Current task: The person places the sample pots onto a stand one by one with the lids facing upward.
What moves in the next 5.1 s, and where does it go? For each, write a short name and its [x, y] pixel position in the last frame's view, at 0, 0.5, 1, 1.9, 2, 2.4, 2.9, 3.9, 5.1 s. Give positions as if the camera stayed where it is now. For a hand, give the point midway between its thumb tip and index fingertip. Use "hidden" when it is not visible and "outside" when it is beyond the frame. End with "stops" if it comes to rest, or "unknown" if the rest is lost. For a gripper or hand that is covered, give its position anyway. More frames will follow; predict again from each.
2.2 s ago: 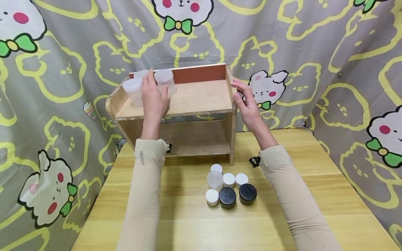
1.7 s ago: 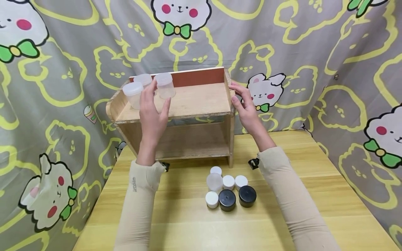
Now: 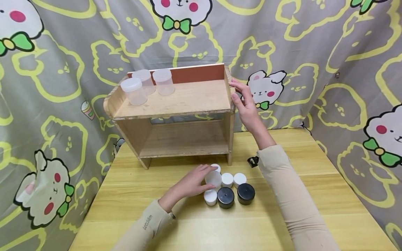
translucent plastic sample pot: [214, 181] [213, 181] [214, 180] [211, 170] [210, 168] [205, 158] [199, 148] [180, 115] [159, 85]
left hand: [217, 178] [217, 180] [217, 179] [213, 168] [212, 166] [208, 156] [201, 146] [178, 112] [156, 80]

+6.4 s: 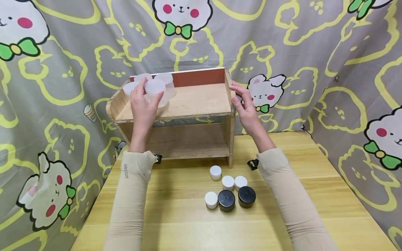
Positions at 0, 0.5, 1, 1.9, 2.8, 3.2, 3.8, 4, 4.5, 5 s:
left hand: [153, 83] [152, 84] [151, 86] [148, 86] [173, 110] [194, 133] [215, 178] [216, 189] [215, 201] [215, 203]

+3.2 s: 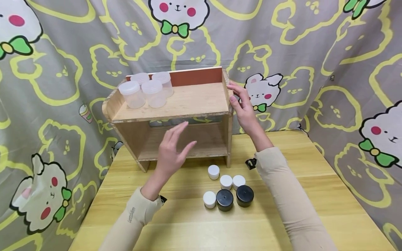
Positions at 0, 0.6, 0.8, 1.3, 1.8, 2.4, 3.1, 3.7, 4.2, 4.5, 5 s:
small white sample pot: [209, 199] [209, 199] [209, 199] [209, 199] [210, 199] [208, 192] [205, 172] [199, 146] [184, 103] [180, 91] [182, 85]
left hand: [192, 133] [213, 178] [215, 189] [213, 200] [214, 202] [212, 193] [209, 172] [201, 144] [186, 101] [183, 87] [184, 81]

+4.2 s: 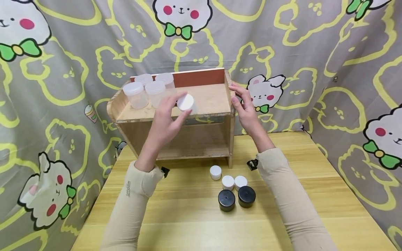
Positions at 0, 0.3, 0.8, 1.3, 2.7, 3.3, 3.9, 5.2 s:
small white sample pot: [187, 103] [183, 91] [184, 86] stops
left hand: [189, 101] [186, 87] [186, 82] [185, 83] [184, 84] [188, 88] [210, 133] [220, 174]

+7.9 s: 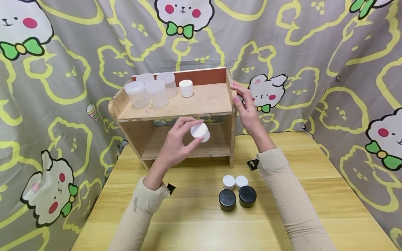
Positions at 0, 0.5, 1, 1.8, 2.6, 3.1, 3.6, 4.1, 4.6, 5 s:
small white sample pot: [200, 132] [184, 103] [182, 95] stops
left hand: [203, 131] [186, 100] [184, 90] [184, 88] [183, 88] [189, 95] [218, 137] [233, 171] [233, 180] [232, 182]

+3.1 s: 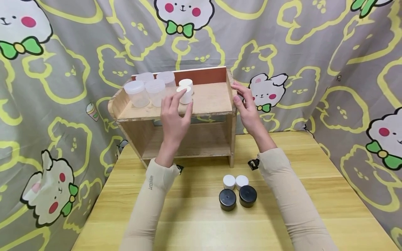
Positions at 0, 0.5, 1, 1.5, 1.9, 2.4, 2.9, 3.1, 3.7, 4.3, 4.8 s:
small white sample pot: [229, 182] [229, 182] [229, 182] [229, 182] [229, 182] [229, 181] [229, 181] [228, 181] [226, 171] [218, 148] [209, 125]
left hand: [189, 95] [218, 137] [233, 171] [233, 180] [232, 182] [232, 183] [232, 183] [232, 182] [230, 172] [222, 148] [211, 124]

